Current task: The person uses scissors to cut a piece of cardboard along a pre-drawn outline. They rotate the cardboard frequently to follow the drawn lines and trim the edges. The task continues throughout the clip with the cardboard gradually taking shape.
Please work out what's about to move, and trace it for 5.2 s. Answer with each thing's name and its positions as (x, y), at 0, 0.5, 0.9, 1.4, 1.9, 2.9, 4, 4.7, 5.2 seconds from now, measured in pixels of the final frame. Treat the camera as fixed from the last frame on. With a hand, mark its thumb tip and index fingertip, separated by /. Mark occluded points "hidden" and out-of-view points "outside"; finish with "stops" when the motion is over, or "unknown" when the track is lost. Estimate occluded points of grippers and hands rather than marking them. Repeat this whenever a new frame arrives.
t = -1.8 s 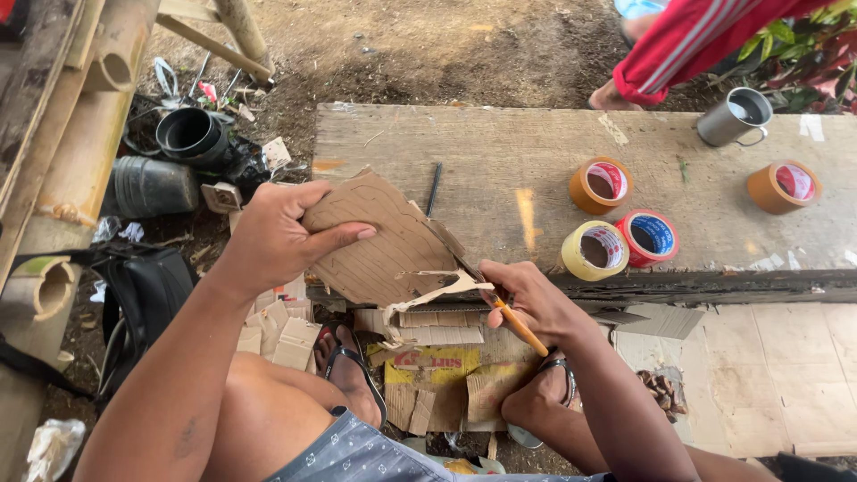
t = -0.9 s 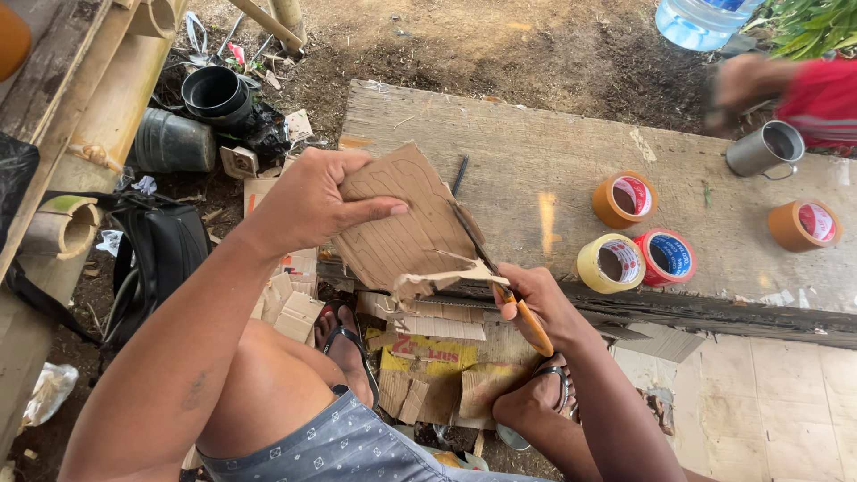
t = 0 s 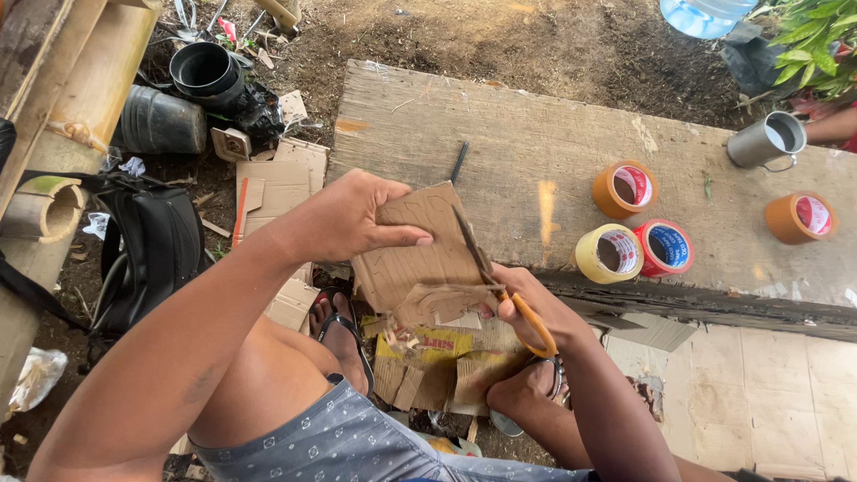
cardboard piece with drawn outline: (418, 252) (419, 251) (414, 250) (396, 264) (390, 272) (480, 152) (501, 182) (469, 153) (490, 168)
orange-handled scissors: (493, 281) (490, 284) (490, 283) (489, 281) (490, 286) (521, 249) (546, 243) (520, 248) (536, 245)
left hand: (428, 244)/(426, 226) (425, 237)/(427, 220) (422, 240)/(423, 225) (406, 251)/(406, 238) (404, 260)/(390, 246) (434, 189)/(454, 186) (461, 220)/(472, 221) (401, 172)/(410, 189) (483, 274)/(499, 260)
right hand: (511, 314)/(462, 282) (504, 310)/(470, 300) (503, 311)/(473, 303) (506, 310)/(516, 309) (502, 311)/(515, 309) (539, 282)/(491, 271) (578, 291)/(503, 265) (546, 297)/(494, 280) (561, 290)/(499, 275)

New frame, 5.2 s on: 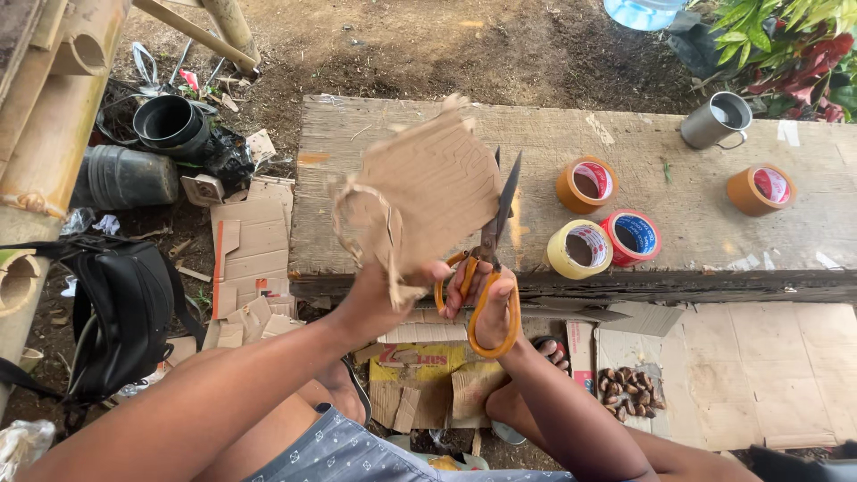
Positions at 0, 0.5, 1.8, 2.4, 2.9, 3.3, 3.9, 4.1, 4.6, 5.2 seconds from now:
cardboard piece with drawn outline: (428, 183) (407, 159) (399, 186) (407, 175) (370, 240) (416, 171) (446, 165) (433, 165) (404, 176) (404, 180)
orange-handled scissors: (487, 250) (427, 288) (418, 290) (434, 281) (436, 303) (446, 268) (454, 275) (452, 274) (441, 282) (445, 281)
left hand: (437, 287)/(452, 271) (336, 171)/(348, 172) (342, 176)/(353, 172) (347, 200)/(322, 215) (314, 189)/(323, 171) (280, 172)/(281, 175) (372, 280)/(369, 271) (257, 185)/(287, 184) (325, 181)/(315, 162) (329, 185)/(329, 188)
right hand: (513, 292)/(460, 284) (439, 326)/(432, 319) (428, 320)/(432, 319) (422, 291)/(438, 306) (446, 327)/(476, 333) (443, 287)/(475, 304) (452, 323)/(475, 297) (466, 341)/(476, 310) (450, 312)/(459, 317) (447, 310)/(473, 306)

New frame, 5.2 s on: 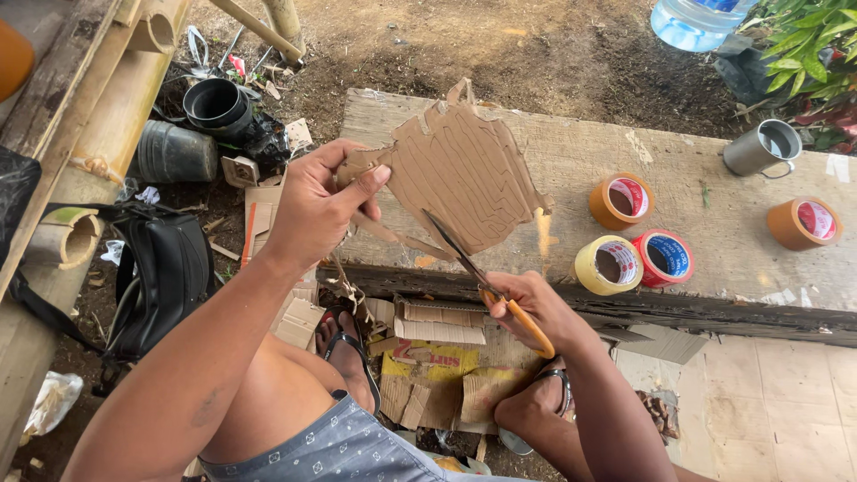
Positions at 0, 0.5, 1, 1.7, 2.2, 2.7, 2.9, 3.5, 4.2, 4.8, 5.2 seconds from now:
cardboard piece with drawn outline: (457, 174) (447, 186) (443, 196) (446, 222) (462, 217) (459, 216) (458, 218) (474, 214) (493, 177) (483, 202) (495, 201)
orange-handled scissors: (481, 278) (480, 285) (475, 289) (464, 298) (464, 291) (468, 292) (468, 293) (472, 289) (477, 283) stops
left hand: (384, 172)/(382, 174) (391, 181)/(381, 177) (393, 183)/(376, 189) (405, 203)/(389, 213) (416, 200)/(416, 185) (401, 201)/(408, 189) (401, 200)/(410, 187) (400, 203)/(402, 190) (412, 202)/(397, 182) (410, 206)/(399, 183) (418, 213)/(403, 191)
right hand: (482, 307)/(505, 307) (484, 312)/(508, 312) (489, 316)/(495, 327) (499, 327)/(496, 334) (492, 319)/(489, 329) (465, 311)/(485, 322) (467, 311)/(474, 311) (483, 308)/(481, 316) (503, 304)/(484, 317) (485, 299)/(496, 325) (490, 308)/(483, 315)

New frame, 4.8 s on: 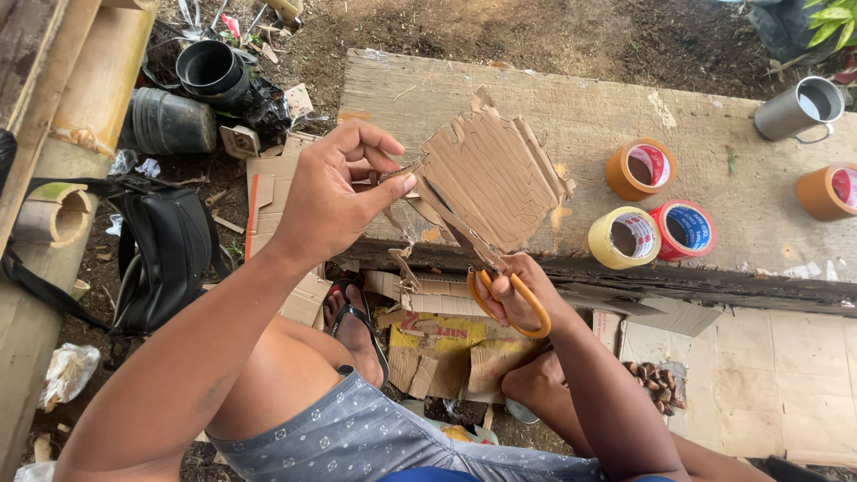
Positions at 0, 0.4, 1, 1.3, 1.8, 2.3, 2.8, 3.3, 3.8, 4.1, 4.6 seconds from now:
cardboard piece with drawn outline: (489, 177) (501, 175) (508, 177) (504, 170) (520, 174) (508, 168) (479, 189) (440, 149) (477, 259) (483, 294) (475, 190)
orange-handled scissors: (485, 261) (480, 261) (477, 265) (476, 263) (477, 261) (473, 261) (471, 268) (558, 226) (579, 212) (539, 221) (666, 225)
left hand: (410, 182)/(397, 157) (418, 190)/(401, 166) (425, 191)/(404, 175) (419, 190)/(398, 174) (425, 187)/(404, 172) (418, 182)/(396, 169) (421, 182)/(399, 168) (387, 165)/(383, 138) (416, 236)/(435, 205) (441, 282)/(442, 276) (405, 175)/(396, 161)
right hand: (491, 280)/(504, 306) (497, 290)/(490, 296) (498, 296)/(484, 303) (494, 290)/(490, 304) (497, 301)/(477, 299) (491, 299)/(481, 302) (485, 305)/(471, 304) (498, 259)/(498, 247) (512, 249)/(540, 235) (500, 277)/(525, 253) (619, 245)/(622, 221)

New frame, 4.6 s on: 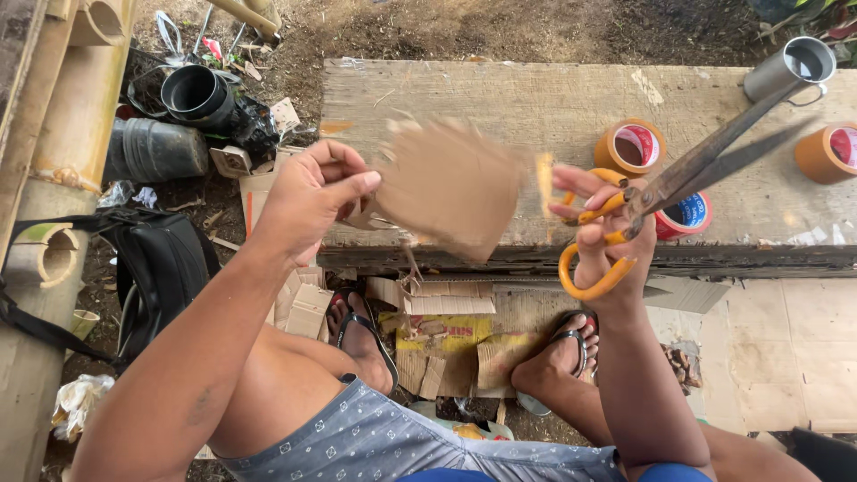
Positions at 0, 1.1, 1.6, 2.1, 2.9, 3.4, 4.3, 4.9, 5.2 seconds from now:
cardboard piece with drawn outline: (449, 185) (466, 147) (473, 153) (478, 143) (415, 132) (407, 142) (398, 185) (392, 189) (388, 188)
orange-handled scissors: (636, 204) (482, 267) (479, 268) (483, 265) (495, 253) (500, 243) (484, 262) stops
left hand: (376, 176)/(367, 163) (416, 219)/(401, 186) (421, 225)/(407, 198) (398, 186)/(366, 135) (392, 195)/(411, 194) (412, 217)/(426, 210) (401, 217)/(403, 204) (398, 222)/(402, 210) (392, 222)/(397, 206)
right hand: (591, 228)/(595, 203) (488, 323)/(491, 278) (485, 321)/(499, 285) (488, 315)/(502, 284) (499, 290)/(494, 277) (482, 270)/(497, 275) (499, 301)/(473, 272) (485, 306)/(484, 278) (482, 305)/(495, 288)

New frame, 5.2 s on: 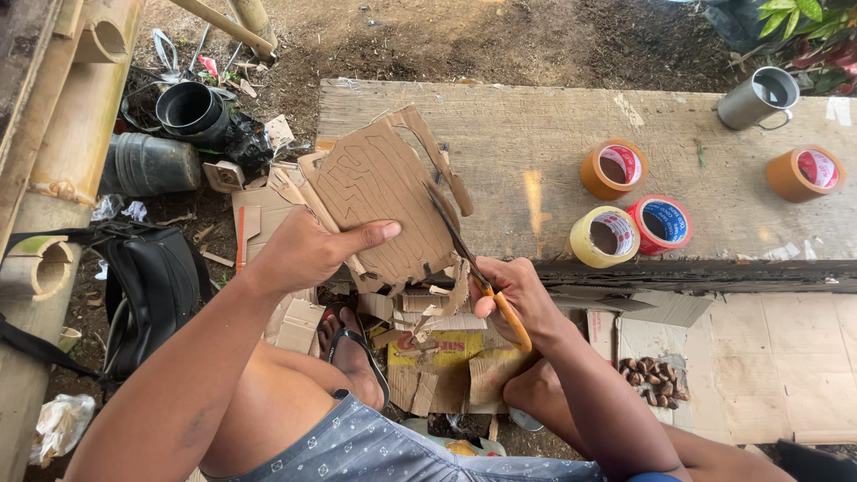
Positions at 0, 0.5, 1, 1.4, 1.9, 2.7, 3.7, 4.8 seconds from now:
cardboard piece with drawn outline: (384, 201) (400, 230) (396, 229) (398, 225) (408, 250) (400, 247) (388, 271) (430, 281)
orange-handled scissors: (475, 270) (466, 277) (466, 271) (465, 270) (470, 277) (464, 273) (471, 291) (478, 277)
left hand: (389, 234)/(393, 218) (398, 232)/(401, 208) (396, 229)/(403, 213) (381, 199)/(390, 187) (396, 218)/(411, 212) (390, 223)/(402, 205) (393, 250)/(397, 243) (426, 260)/(436, 257)
right hand: (475, 314)/(487, 298) (471, 303)/(458, 281) (464, 300)/(453, 288) (461, 300)/(456, 294) (482, 304)/(453, 290) (463, 303)/(480, 309) (463, 322)/(472, 291) (490, 301)/(449, 257)

